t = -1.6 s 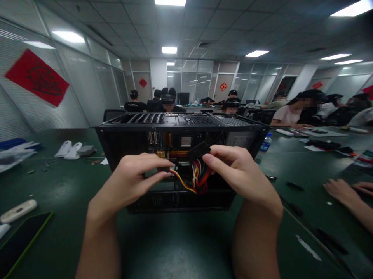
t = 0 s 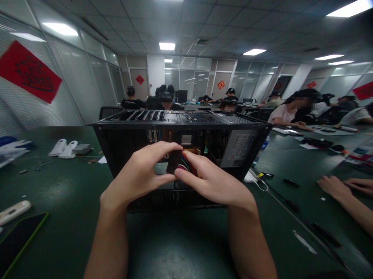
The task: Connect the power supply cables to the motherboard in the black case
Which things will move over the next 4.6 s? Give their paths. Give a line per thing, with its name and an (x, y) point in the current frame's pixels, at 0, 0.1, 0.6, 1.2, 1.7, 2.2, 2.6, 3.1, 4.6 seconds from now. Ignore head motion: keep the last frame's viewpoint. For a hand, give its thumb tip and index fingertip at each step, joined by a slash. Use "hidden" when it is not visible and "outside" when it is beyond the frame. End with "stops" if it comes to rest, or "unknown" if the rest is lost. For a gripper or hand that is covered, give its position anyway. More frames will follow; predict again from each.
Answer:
multicolored power cable bundle with black connector: (181, 164) (181, 164) (182, 167) (179, 168) (181, 177) (185, 167) (184, 175) (181, 174) (181, 173)
left hand: (177, 172)/(181, 149) (176, 172)/(180, 148) (179, 175)/(182, 154) (176, 179)/(174, 152) (174, 181)/(177, 155) (180, 158)/(179, 168) (183, 164)/(179, 174) (181, 166)/(178, 176) (180, 166)/(178, 171)
right hand: (175, 172)/(175, 171) (175, 173)/(173, 170) (175, 176)/(173, 175) (179, 153)/(170, 144) (168, 172)/(162, 170) (183, 150)/(178, 147) (186, 162)/(184, 162) (188, 164)/(186, 162) (188, 166)/(185, 165)

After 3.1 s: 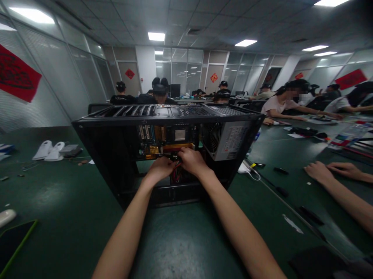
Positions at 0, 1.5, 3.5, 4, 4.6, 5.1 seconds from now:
smartphone in green case: (13, 246) (13, 246) (10, 246) (1, 257) (3, 254) outside
left hand: (176, 163)/(173, 173) (174, 162)/(173, 168) (23, 244)/outside (10, 266)/outside (9, 268)/outside outside

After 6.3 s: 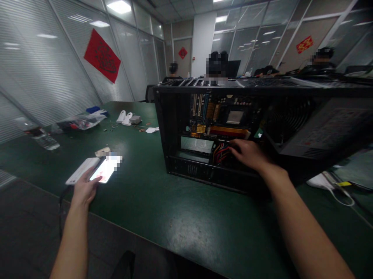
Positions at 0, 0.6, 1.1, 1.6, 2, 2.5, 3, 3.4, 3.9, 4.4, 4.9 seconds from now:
left hand: (103, 177)/(95, 165) (97, 171)/(96, 165) (98, 175)/(97, 165) (105, 172)/(100, 165) (102, 171)/(100, 167) (113, 173)/(103, 164) (114, 169)/(105, 162) (115, 171)/(106, 163) (114, 172)/(106, 163) (112, 174)/(110, 168) (112, 173)/(105, 166)

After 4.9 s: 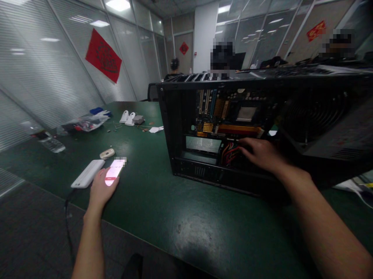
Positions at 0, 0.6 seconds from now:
left hand: (117, 177)/(110, 169) (127, 175)/(129, 166)
right hand: (240, 148)/(236, 144) (219, 155)/(223, 165)

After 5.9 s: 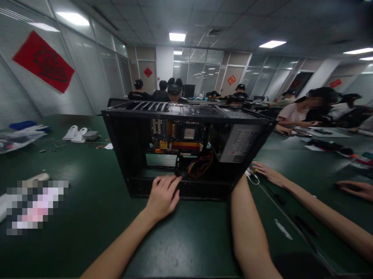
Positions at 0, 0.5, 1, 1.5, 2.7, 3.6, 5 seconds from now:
multicolored power cable bundle with black connector: (197, 166) (197, 166) (191, 174) (190, 170) (198, 161) (187, 160) (192, 162)
left hand: (177, 190)/(181, 178) (179, 172)/(182, 168) (186, 172)/(188, 171) (189, 171)/(190, 171) (181, 175)/(189, 154) (183, 164)/(182, 170) (186, 166)/(186, 170)
right hand: (263, 170)/(257, 167) (331, 117)/(290, 121) (179, 160)/(178, 164) (190, 167)/(186, 166) (210, 130)/(204, 126) (182, 168)/(176, 162) (188, 160)/(187, 162)

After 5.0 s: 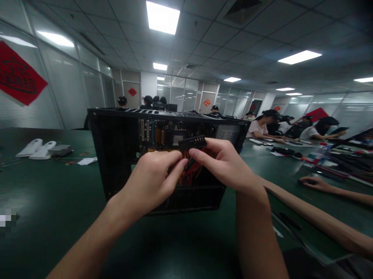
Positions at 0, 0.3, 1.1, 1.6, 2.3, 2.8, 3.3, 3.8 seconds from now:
multicolored power cable bundle with black connector: (189, 163) (180, 164) (175, 173) (174, 174) (173, 173) (176, 169) stops
left hand: (185, 163)/(184, 170) (171, 155)/(172, 162) (170, 168)/(167, 171) (169, 166)/(166, 167) (171, 165)/(167, 167) (175, 162)/(171, 169) (177, 177)/(173, 181) (177, 178)/(176, 180)
right hand: (189, 153)/(187, 158) (181, 145)/(183, 154) (177, 164)/(182, 172) (176, 164)/(181, 171) (175, 163)/(179, 171) (177, 154)/(175, 163) (174, 159)/(173, 166) (175, 160)/(175, 167)

